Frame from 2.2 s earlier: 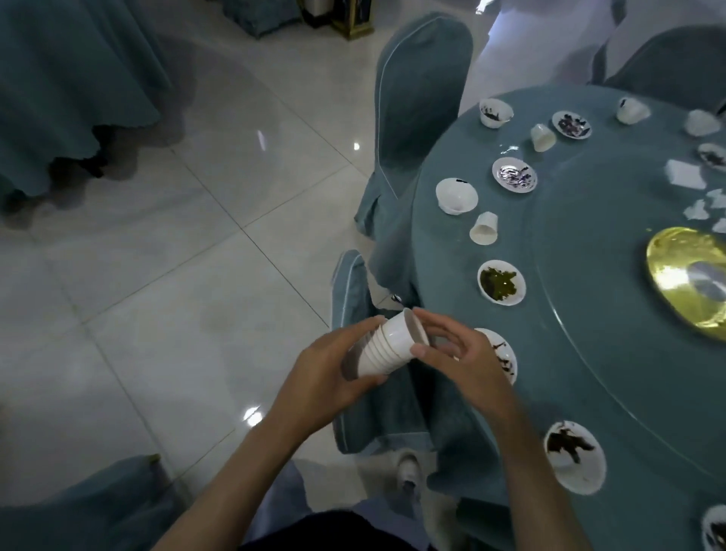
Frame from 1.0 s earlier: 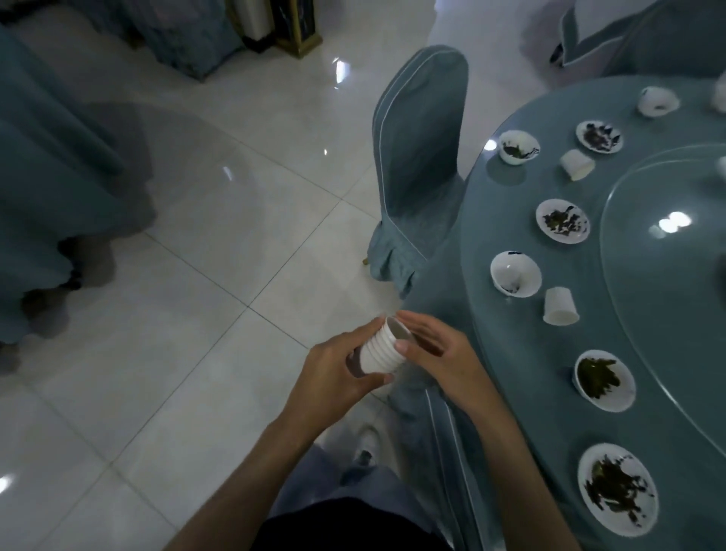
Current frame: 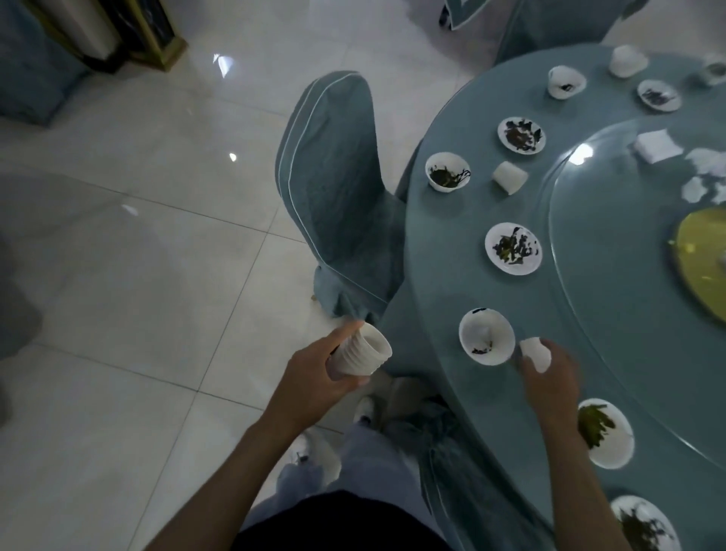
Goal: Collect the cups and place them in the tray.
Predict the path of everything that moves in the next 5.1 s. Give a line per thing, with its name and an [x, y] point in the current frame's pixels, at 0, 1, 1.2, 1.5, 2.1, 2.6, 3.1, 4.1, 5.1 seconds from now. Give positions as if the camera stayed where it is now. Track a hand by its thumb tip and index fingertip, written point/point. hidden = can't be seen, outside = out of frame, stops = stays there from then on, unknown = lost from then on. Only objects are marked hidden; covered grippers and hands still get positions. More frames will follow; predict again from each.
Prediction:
stack of white cups: [361, 351] [375, 291] [351, 270] [325, 244] [302, 220] [338, 189] [381, 146] [355, 102] [320, 52]
small white cup: [535, 353] [417, 271] [379, 257] hidden hidden hidden hidden hidden hidden
small white cup: [509, 177] [509, 177] [509, 177] [509, 177] [509, 177] [509, 177] [509, 177] [398, 90] hidden
left hand: [368, 377]/[361, 322] [381, 308]/[379, 268] [359, 294]/[352, 243] [328, 267]/[322, 219] [310, 244]/[304, 193] [343, 212]/[336, 159] [381, 172]/[382, 120] [356, 126]/[355, 79] [315, 65]/[326, 36]
right hand: [520, 359]/[529, 358] [424, 281]/[435, 256] [384, 257]/[385, 226] [336, 237]/[334, 208] [305, 209]/[314, 188] [352, 171]/[355, 162] [492, 182]/[511, 165] [409, 83]/[423, 74] [331, 53]/[353, 40]

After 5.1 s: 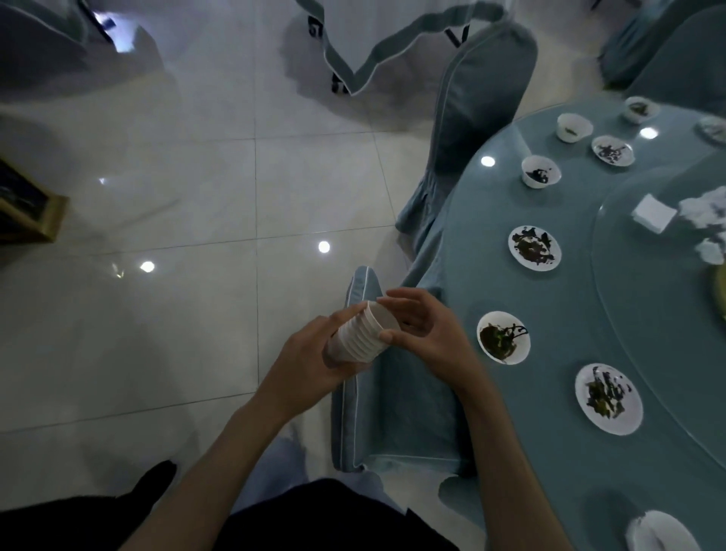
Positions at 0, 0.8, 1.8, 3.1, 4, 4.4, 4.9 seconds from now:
stack of white cups: [362, 334] [271, 231] [379, 135] [506, 58] outside outside outside
left hand: [367, 359]/[358, 307] [278, 260]/[275, 208] [371, 161]/[385, 121] [492, 86]/[518, 46] outside outside outside
right hand: [383, 337]/[393, 297] [289, 234]/[309, 214] [433, 185]/[446, 182] [534, 125]/[543, 126] [508, 12]/[516, 15] [527, 5]/[538, 6] outside

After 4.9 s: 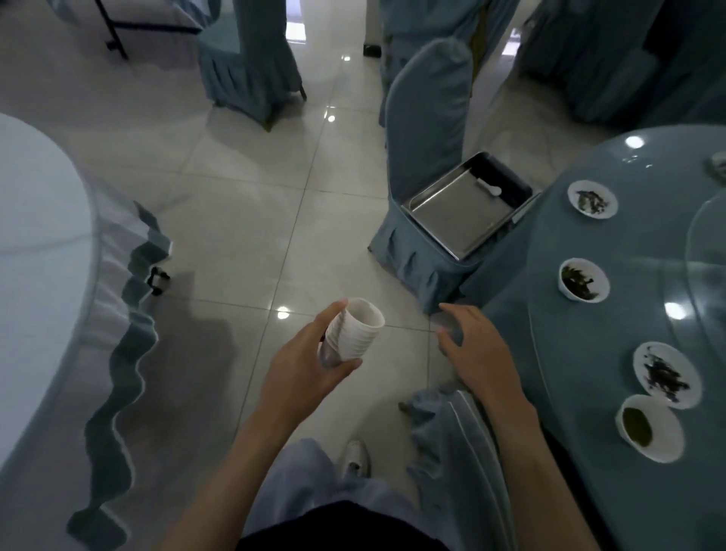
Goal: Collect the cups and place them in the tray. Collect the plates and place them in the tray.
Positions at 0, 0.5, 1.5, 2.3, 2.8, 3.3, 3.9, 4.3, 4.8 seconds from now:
stack of white cups: [353, 331] [366, 204] [498, 131] [505, 184] [514, 193] stops
left hand: [363, 363]/[341, 303] [369, 230]/[366, 180] [499, 139]/[505, 120] [505, 188]/[506, 178] [511, 195]/[509, 188] [504, 173]/[506, 166] [533, 150]/[539, 151] [540, 155]/[545, 155] [538, 190]/[544, 185]
right hand: [443, 330]/[444, 306] [426, 226]/[434, 214] [512, 132]/[501, 138] [509, 187]/[511, 186] [516, 199]/[521, 197] [516, 173]/[519, 174] [552, 181]/[554, 182] [572, 213]/[573, 217] [606, 221]/[607, 225]

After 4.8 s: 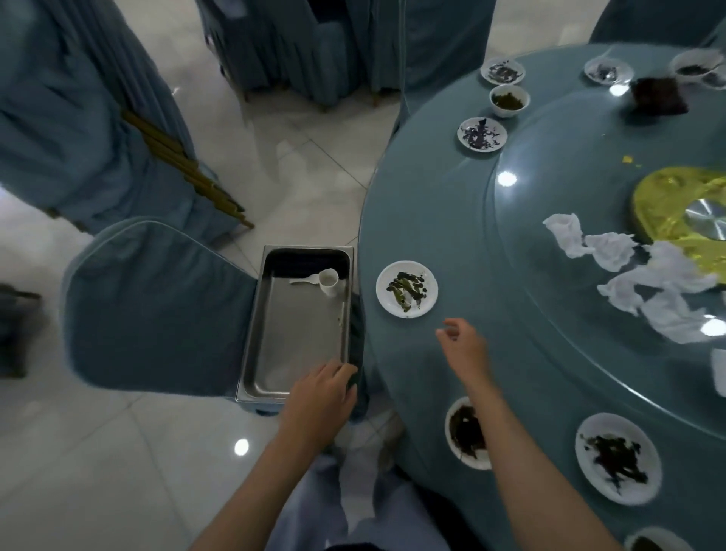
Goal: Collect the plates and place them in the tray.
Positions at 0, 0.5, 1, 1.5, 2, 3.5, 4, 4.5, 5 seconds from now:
white plate with green streaks: [406, 289] [407, 289] [415, 329] [325, 377] [140, 359] [46, 159] [143, 85] [230, 30] [312, 6]
left hand: [351, 394]/[353, 379] [349, 405]/[350, 389] [357, 378]/[352, 355] [287, 386]/[283, 358] [93, 375]/[92, 352] [19, 153]/[29, 141] [120, 76]/[130, 65] [219, 25]/[229, 18] [302, 3]/outside
right hand: [439, 333]/[442, 326] [430, 306]/[434, 308] [451, 341]/[453, 335] [364, 365]/[362, 354] [233, 348]/[239, 330] [108, 190]/[126, 185] [184, 133]/[201, 132] [258, 83]/[271, 86] [343, 74]/[354, 76]

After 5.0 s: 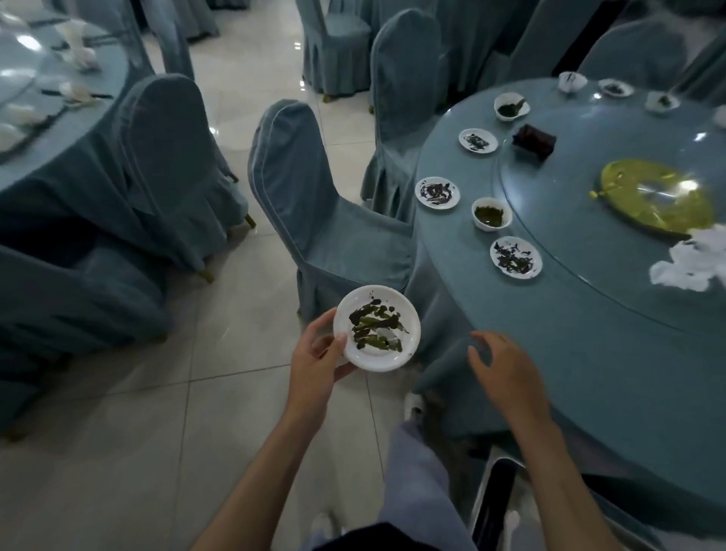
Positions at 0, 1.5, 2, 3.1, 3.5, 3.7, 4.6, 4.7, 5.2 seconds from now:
white plate with green streaks: [377, 327] [450, 210] [411, 187] hidden hidden hidden hidden hidden hidden
white plate with dark specks: [516, 257] [504, 248] [433, 211] [369, 166] [365, 160] [358, 155] hidden hidden hidden
white plate with brown swirls: [437, 192] [437, 192] [437, 192] [435, 195] [431, 190] [413, 166] [303, 112] [299, 109] [262, 81]
left hand: [345, 335]/[341, 312] [434, 210]/[427, 200] [411, 199]/[402, 188] [350, 166]/[348, 158] [347, 158]/[345, 150] [340, 153]/[337, 146] [278, 103]/[280, 96] [276, 100]/[278, 93] [239, 72]/[244, 66]
right hand: [472, 351]/[475, 338] [527, 259]/[527, 254] [458, 210]/[455, 206] [456, 195]/[453, 191] [453, 188]/[451, 187] [433, 164]/[432, 160] [325, 110]/[326, 104] [323, 108]/[323, 101] [305, 95]/[309, 96]

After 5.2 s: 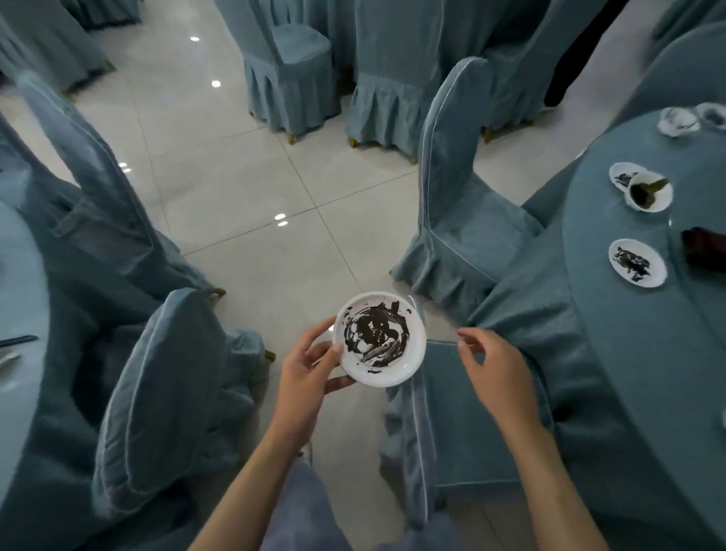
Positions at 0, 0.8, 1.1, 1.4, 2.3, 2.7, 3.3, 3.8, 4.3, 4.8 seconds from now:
white plate with brown swirls: [379, 339] [360, 222] [412, 178] [456, 156] [576, 161] [621, 169] [615, 163] hidden hidden hidden
white plate with dark green smear: [638, 262] [638, 262] [638, 262] [638, 262] [638, 262] [637, 264] [644, 227] [626, 163] [615, 154] [608, 137]
left hand: [340, 344]/[339, 320] [327, 212]/[332, 196] [384, 162]/[391, 150] [433, 136]/[441, 128] [560, 141]/[569, 134] [608, 150]/[616, 141] [606, 144]/[613, 138] [615, 133]/[622, 127] [605, 133]/[612, 124] [595, 123]/[597, 113]
right hand: [463, 341]/[460, 330] [444, 258]/[446, 255] [473, 228]/[473, 227] [505, 215]/[504, 216] [620, 253]/[627, 253] [642, 278]/[657, 282] [664, 245]/[665, 241] [645, 184]/[639, 187] [636, 169]/[638, 175] [678, 170]/[675, 170]

